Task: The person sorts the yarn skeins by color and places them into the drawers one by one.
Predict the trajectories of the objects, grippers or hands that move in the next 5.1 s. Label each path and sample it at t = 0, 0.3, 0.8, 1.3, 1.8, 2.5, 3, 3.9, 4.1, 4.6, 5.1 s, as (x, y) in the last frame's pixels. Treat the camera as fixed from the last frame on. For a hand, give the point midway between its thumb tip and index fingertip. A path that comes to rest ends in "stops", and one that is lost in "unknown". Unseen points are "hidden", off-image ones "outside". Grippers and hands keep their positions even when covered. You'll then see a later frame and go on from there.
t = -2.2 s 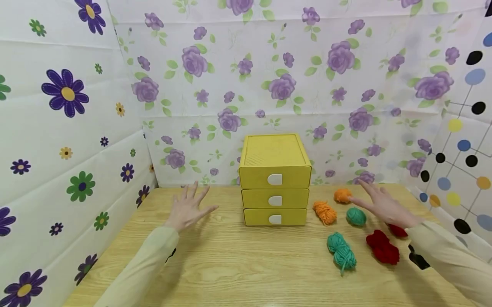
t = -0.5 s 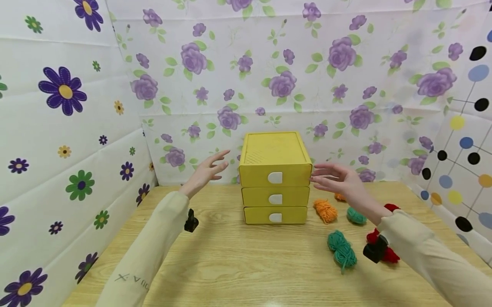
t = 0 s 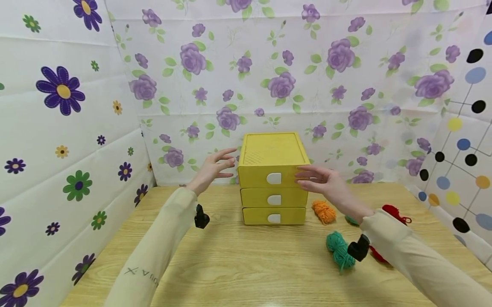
yellow top drawer with white handle: (274, 177) (274, 177) (274, 177) (274, 177) (274, 176) (274, 178) (274, 179) (274, 184) (275, 186) (275, 189) (276, 192)
right hand: (296, 175) (288, 175) (282, 178) (279, 177) (278, 176) (279, 176) (279, 178) (280, 182) (281, 184) (281, 188) (282, 190)

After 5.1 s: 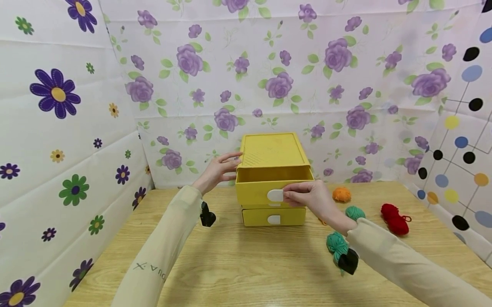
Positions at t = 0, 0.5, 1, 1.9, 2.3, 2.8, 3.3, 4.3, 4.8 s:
oblong orange yarn skein: (322, 215) (322, 215) (322, 215) (322, 215) (322, 215) (322, 215) (322, 215) (323, 209) (324, 200)
right hand: (281, 191) (290, 191) (311, 175) (326, 171) (322, 182) (317, 193) (317, 201) (320, 207) (320, 198)

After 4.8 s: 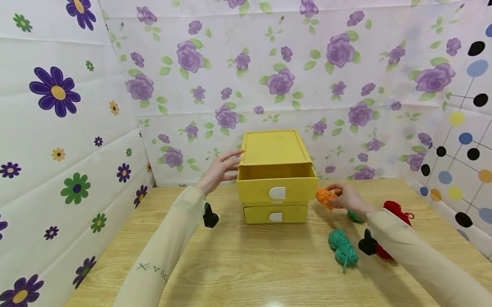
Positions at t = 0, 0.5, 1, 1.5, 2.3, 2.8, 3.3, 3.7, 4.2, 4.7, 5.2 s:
oblong orange yarn skein: (327, 199) (330, 190) (338, 176) (342, 167) (328, 149) (301, 148) (276, 158) (264, 161) (267, 178) stops
right hand: (322, 195) (326, 188) (335, 175) (340, 164) (328, 146) (303, 146) (277, 154) (266, 159) (264, 159) (287, 136) (325, 136)

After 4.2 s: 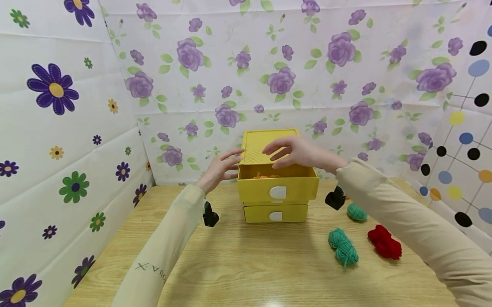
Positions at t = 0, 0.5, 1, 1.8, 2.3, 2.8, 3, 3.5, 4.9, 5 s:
right hand: (265, 159) (288, 136) (326, 136) (337, 161) (339, 173) (340, 181) (338, 182) (338, 185) (335, 188) (334, 187)

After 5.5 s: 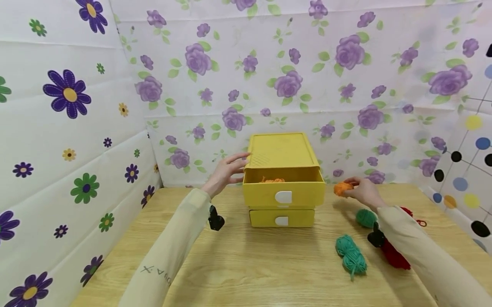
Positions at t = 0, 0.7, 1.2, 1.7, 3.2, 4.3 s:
small round orange yarn ball: (343, 189) (340, 186) (341, 179) (341, 172) (310, 163) (297, 173)
right hand: (338, 187) (336, 183) (337, 177) (338, 169) (306, 160) (297, 163)

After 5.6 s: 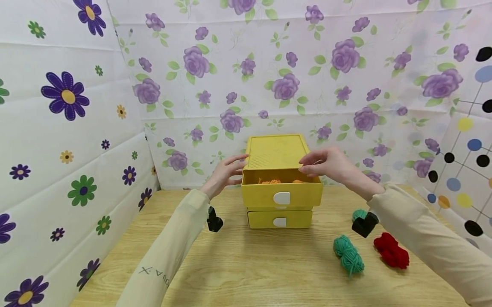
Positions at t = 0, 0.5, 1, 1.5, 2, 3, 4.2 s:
yellow top drawer with white handle: (282, 195) (282, 195) (282, 195) (282, 196) (282, 195) (280, 183) (280, 180)
right hand: (296, 166) (294, 175) (291, 190) (287, 195) (287, 194) (283, 183) (286, 185)

